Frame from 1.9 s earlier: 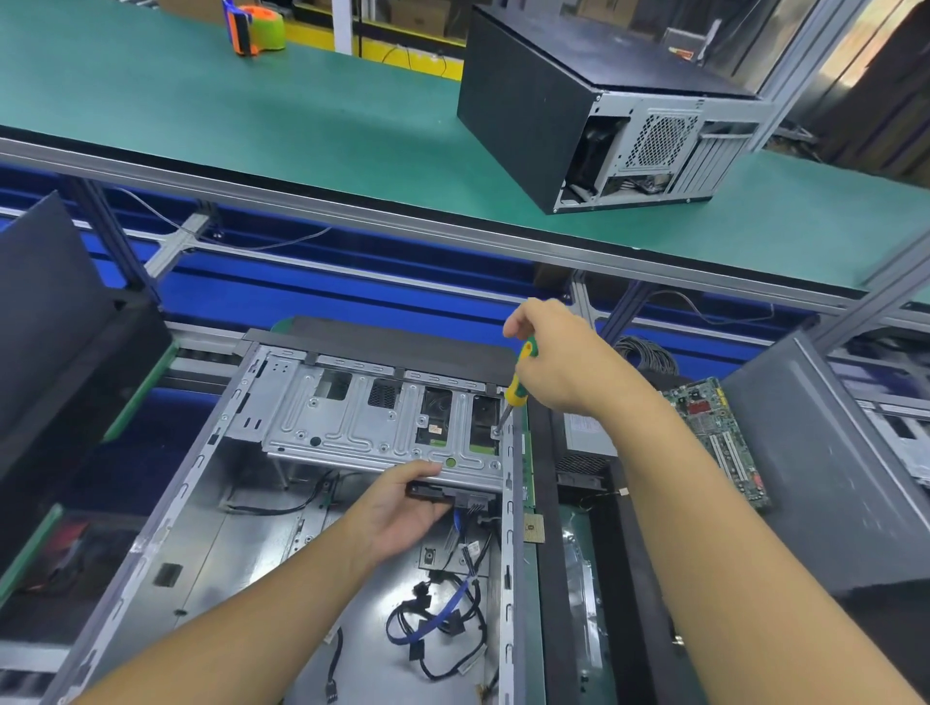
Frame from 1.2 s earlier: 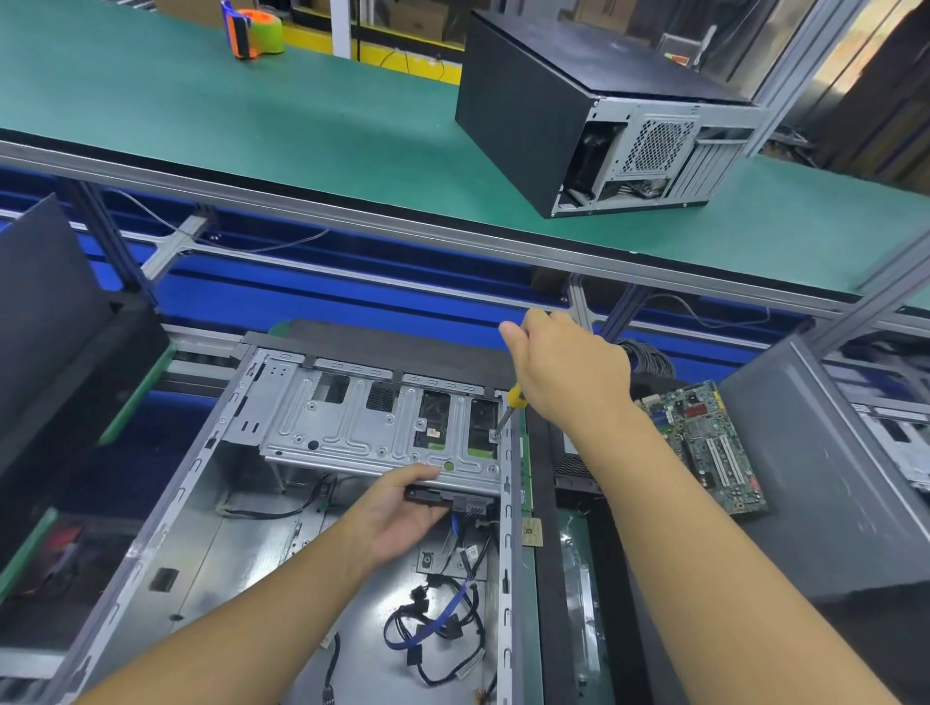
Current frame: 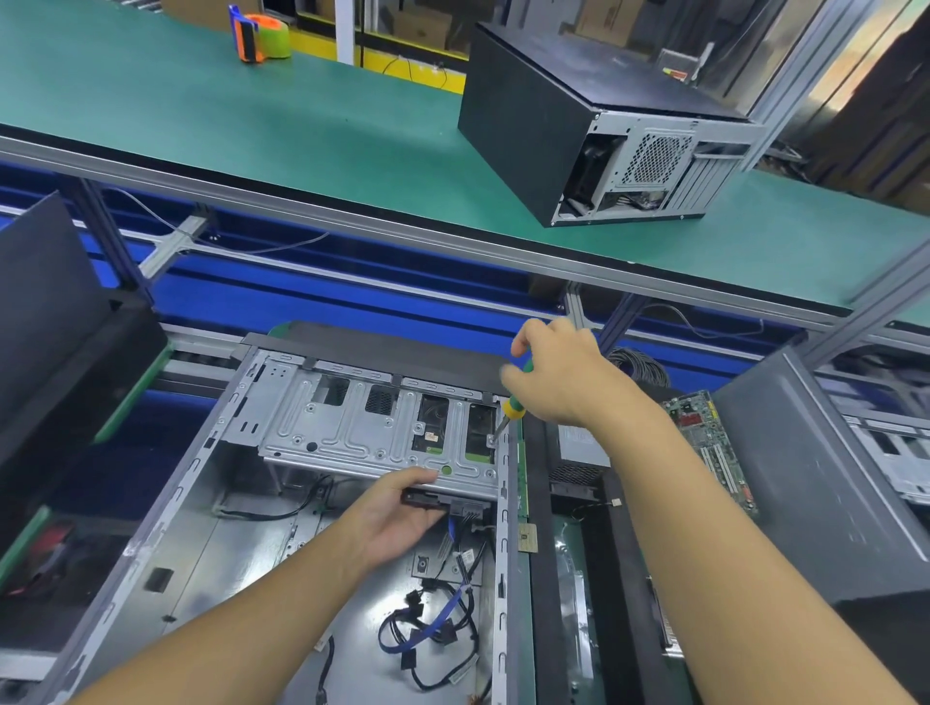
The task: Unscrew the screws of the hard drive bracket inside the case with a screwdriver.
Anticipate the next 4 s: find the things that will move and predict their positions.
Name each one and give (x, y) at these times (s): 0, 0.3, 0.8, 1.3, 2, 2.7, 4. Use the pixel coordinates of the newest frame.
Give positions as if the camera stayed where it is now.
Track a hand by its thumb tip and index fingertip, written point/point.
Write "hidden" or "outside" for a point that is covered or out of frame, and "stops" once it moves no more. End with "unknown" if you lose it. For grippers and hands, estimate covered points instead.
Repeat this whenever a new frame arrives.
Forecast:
green and yellow screwdriver: (514, 404) (514, 400) (513, 401) (511, 400) (518, 406) (520, 404) (591, 397)
hard drive with green circuit board and cables: (445, 497) (443, 497) (442, 497) (444, 499) (445, 501) (462, 509) (462, 509)
left hand: (447, 478)/(460, 473) (445, 476)/(460, 472) (444, 477)/(460, 475) (446, 481)/(459, 478) (446, 478)/(460, 476) (470, 462)/(463, 467) (484, 430)/(484, 436)
right hand: (506, 365)/(516, 354) (520, 372)/(509, 352) (512, 369)/(506, 349) (511, 368)/(505, 357) (519, 359)/(520, 357) (523, 356)/(521, 358) (606, 354)/(603, 355)

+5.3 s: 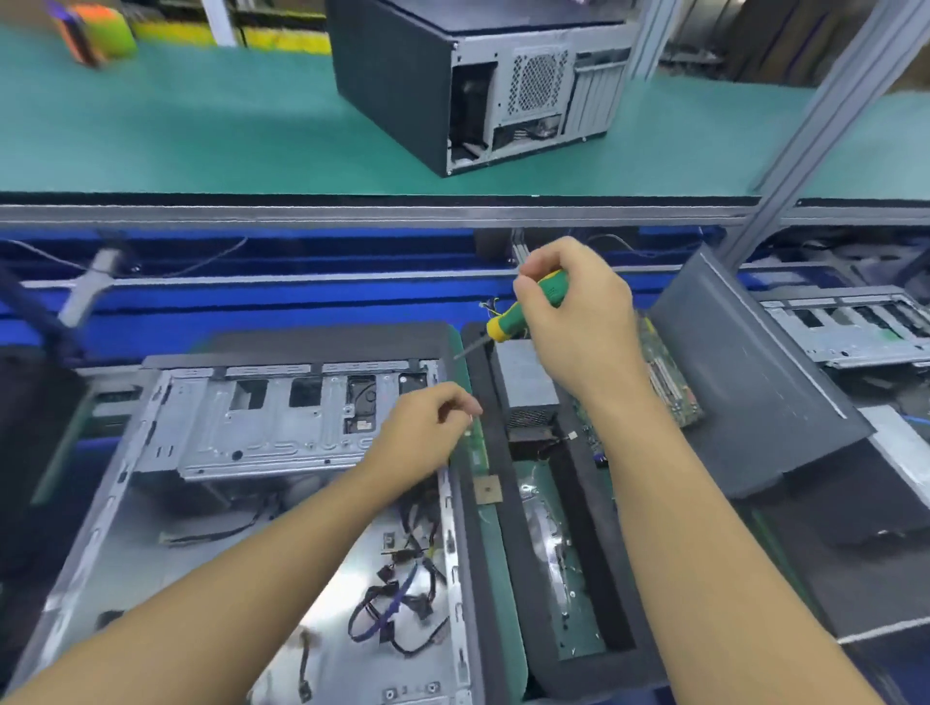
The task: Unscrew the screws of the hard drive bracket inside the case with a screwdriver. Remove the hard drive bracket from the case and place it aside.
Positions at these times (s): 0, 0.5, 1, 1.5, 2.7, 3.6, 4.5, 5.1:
green and yellow screwdriver: (503, 327) (363, 351) (406, 389) (408, 393) outside (866, 280) (785, 314) (770, 384)
hard drive with green circuit board and cables: hidden (385, 482) (393, 480) (348, 544) (818, 194) (816, 263) (724, 312) (730, 424)
left hand: (457, 415)/(478, 418) (362, 480)/(356, 492) (385, 476)/(391, 472) (331, 566)/(339, 533) (710, 261)/(749, 280) (683, 327)/(696, 364) (713, 498)/(697, 449) (636, 545)/(607, 499)
right hand: (525, 280)/(523, 279) (386, 347)/(406, 350) (432, 401)/(422, 397) (420, 412)/(404, 387) (846, 262)/(883, 238) (822, 275)/(829, 260) (739, 314)/(755, 298) (734, 402)/(747, 380)

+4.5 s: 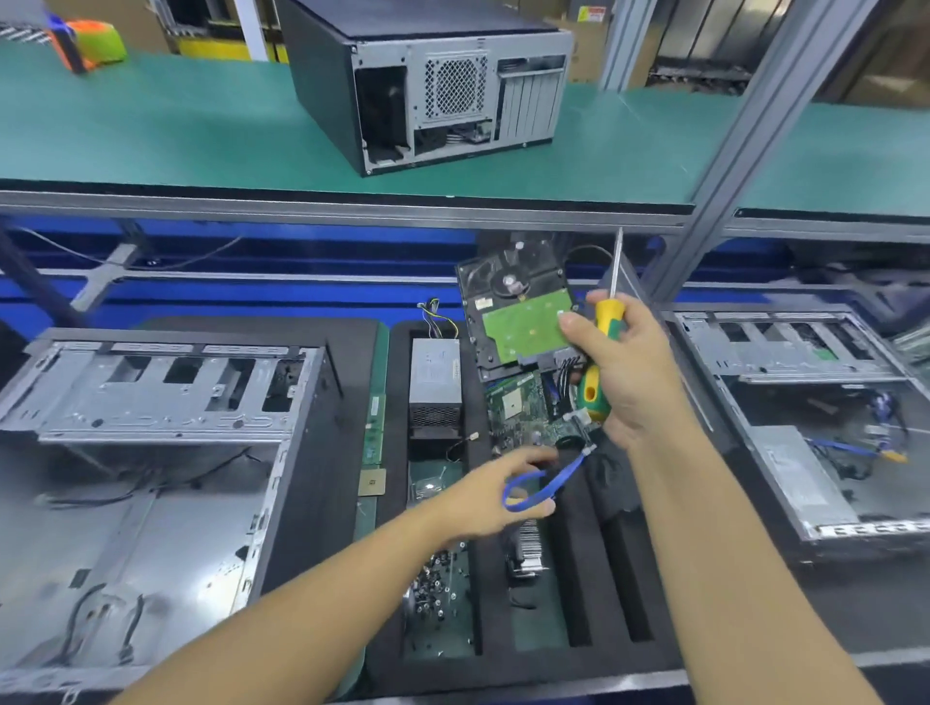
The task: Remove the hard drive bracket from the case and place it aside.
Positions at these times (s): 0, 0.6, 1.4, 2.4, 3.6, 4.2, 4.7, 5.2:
green and yellow screwdriver: (609, 317) (632, 395) (662, 420) (559, 516) (556, 491) (541, 478) (557, 471) (764, 531)
hard drive with green circuit board and cables: (519, 308) (571, 433) (602, 450) (548, 579) (563, 574) (553, 563) stops
CPU heatsink with black fan: (526, 549) (520, 537) (531, 544) (519, 496) stops
left hand: (552, 508)/(556, 458) (507, 556)/(494, 507) (529, 566)/(529, 476) (487, 511)/(506, 490) (571, 615)/(533, 544) (516, 518)/(514, 493) (456, 459)/(477, 451) (551, 457)/(572, 449)
right hand: (561, 315)/(584, 300) (594, 412)/(612, 390) (627, 436)/(640, 412) (554, 552)/(556, 512) (562, 506)/(559, 483) (539, 483)/(528, 472) (549, 483)/(536, 462) (754, 551)/(743, 507)

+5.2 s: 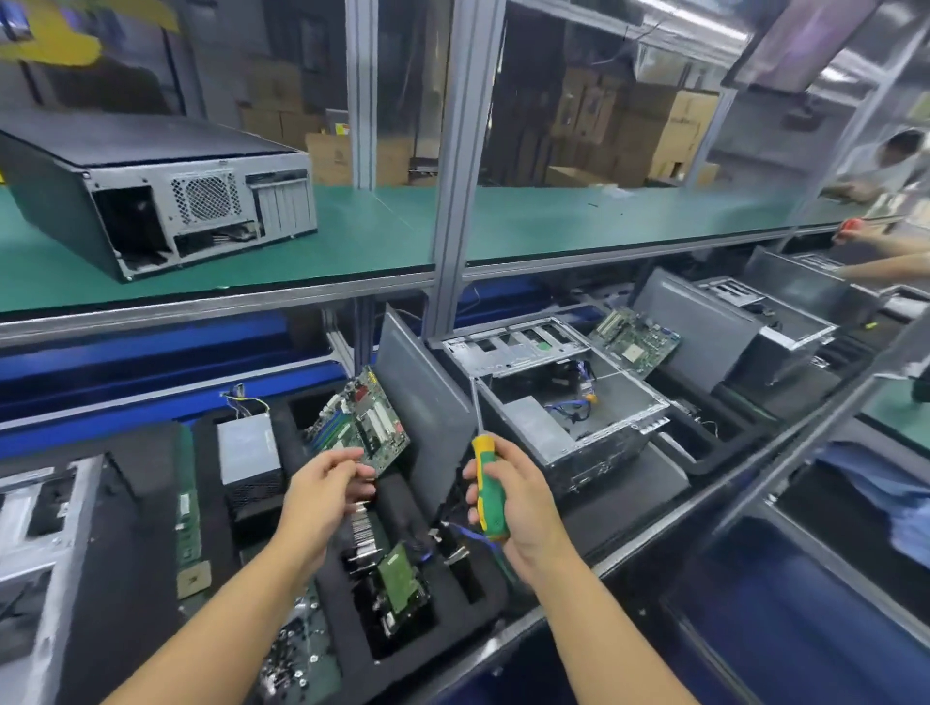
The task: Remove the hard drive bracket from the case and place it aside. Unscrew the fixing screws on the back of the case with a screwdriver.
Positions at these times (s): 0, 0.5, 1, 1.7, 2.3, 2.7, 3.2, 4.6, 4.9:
green and yellow screwdriver: (484, 454) (619, 415) (618, 378) (597, 405) (620, 476) (631, 493) (624, 492) (613, 496) (625, 494)
left hand: (348, 468)/(363, 455) (520, 407)/(532, 402) (536, 406)/(544, 399) (549, 437)/(532, 415) (568, 470)/(549, 418) (574, 459)/(555, 417) stops
right hand: (482, 468)/(470, 444) (625, 428)/(622, 414) (626, 393)/(622, 376) (599, 410)/(589, 404) (624, 480)/(609, 470) (629, 494)/(618, 488) (621, 491)/(612, 483) (618, 499)/(605, 482) (615, 498)/(620, 512)

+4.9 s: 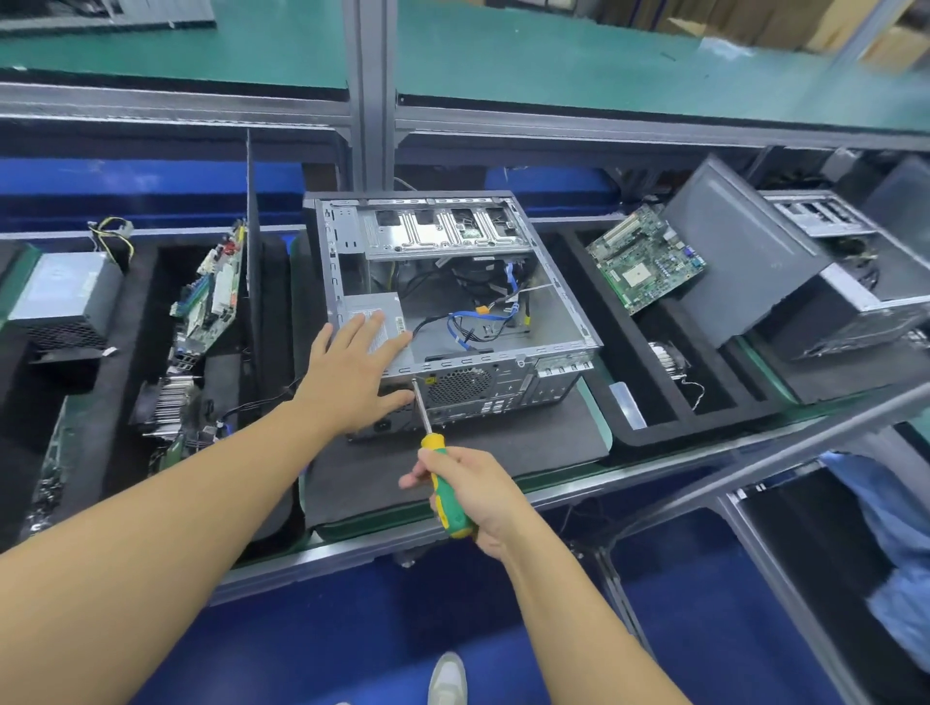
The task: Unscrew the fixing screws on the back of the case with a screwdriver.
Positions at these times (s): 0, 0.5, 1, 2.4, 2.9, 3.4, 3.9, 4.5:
left hand: (413, 389)/(407, 328) (414, 389)/(408, 328) (416, 391)/(408, 328) (450, 448)/(447, 463) (451, 455)/(450, 459) (455, 451)/(449, 461) (455, 448)/(455, 452) (447, 460)/(452, 445)
right hand: (417, 451)/(414, 471) (440, 456)/(412, 469) (437, 458)/(429, 464) (446, 473)/(420, 499) (442, 484)/(447, 499) (415, 494)/(446, 482) (430, 484)/(448, 475) (455, 473)/(440, 482)

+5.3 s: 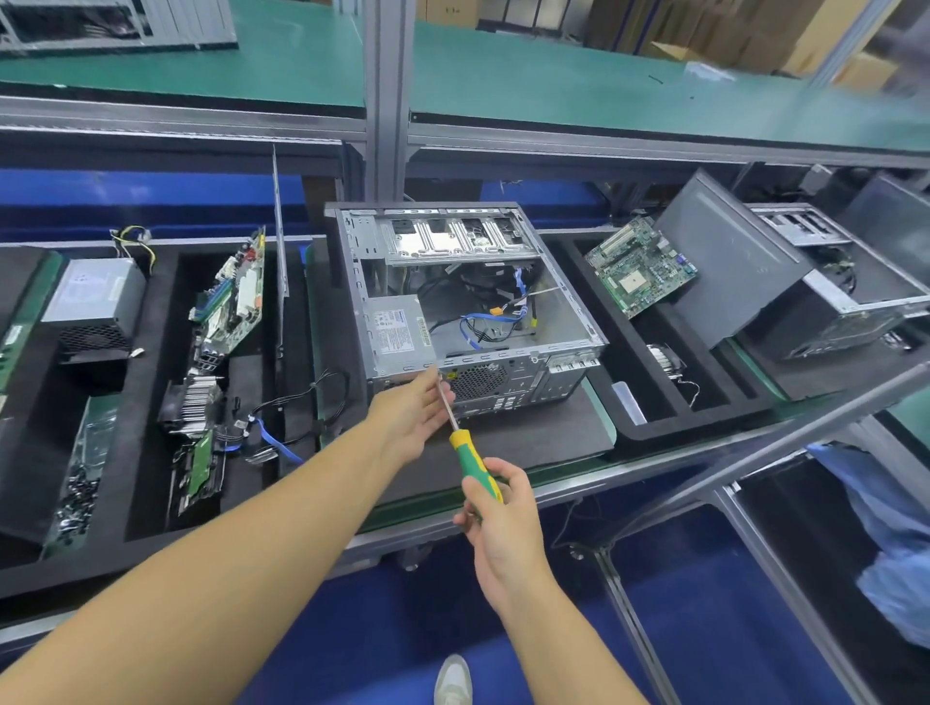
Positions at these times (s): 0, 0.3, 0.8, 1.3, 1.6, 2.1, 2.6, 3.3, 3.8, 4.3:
green and yellow screwdriver: (462, 442) (464, 441) (470, 467) (580, 437) (693, 416) (737, 408) (717, 390) (722, 386) (717, 389) (708, 383)
left hand: (438, 372)/(446, 380) (447, 379)/(451, 382) (422, 405)/(433, 398) (541, 433)/(546, 453) (631, 404)/(638, 407) (637, 372)/(640, 378) (612, 397)/(612, 395) (602, 389)/(604, 394) (600, 378)/(619, 381) (628, 384)/(602, 377)
right hand: (465, 483)/(476, 464) (467, 479)/(479, 460) (491, 500)/(488, 495) (588, 472)/(580, 458) (699, 448)/(687, 434) (744, 439)/(737, 424) (724, 418)/(720, 404) (727, 413)/(724, 398) (723, 417)/(719, 403) (715, 408)/(709, 398)

